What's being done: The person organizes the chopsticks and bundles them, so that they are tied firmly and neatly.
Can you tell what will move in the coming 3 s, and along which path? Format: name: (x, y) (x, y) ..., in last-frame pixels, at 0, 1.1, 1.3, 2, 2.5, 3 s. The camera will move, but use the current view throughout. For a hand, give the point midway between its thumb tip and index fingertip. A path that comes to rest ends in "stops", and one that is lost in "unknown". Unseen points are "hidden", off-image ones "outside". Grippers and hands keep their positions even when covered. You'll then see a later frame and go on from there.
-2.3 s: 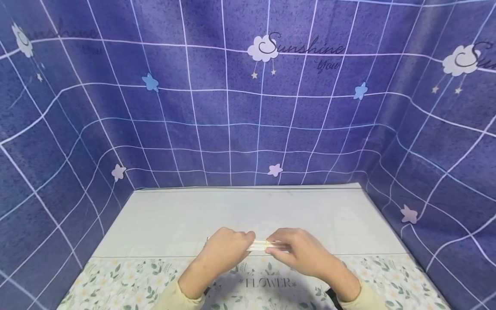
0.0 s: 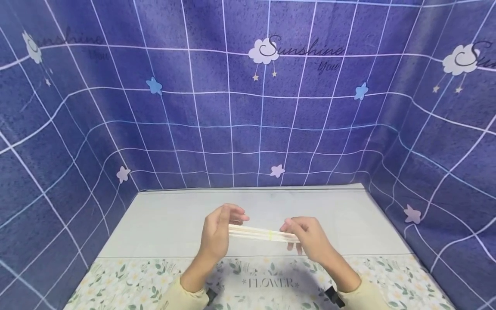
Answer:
left hand: (232, 210) (239, 240) (234, 243) stops
right hand: (279, 228) (271, 237) (271, 240) (272, 246) (271, 243) (270, 241)

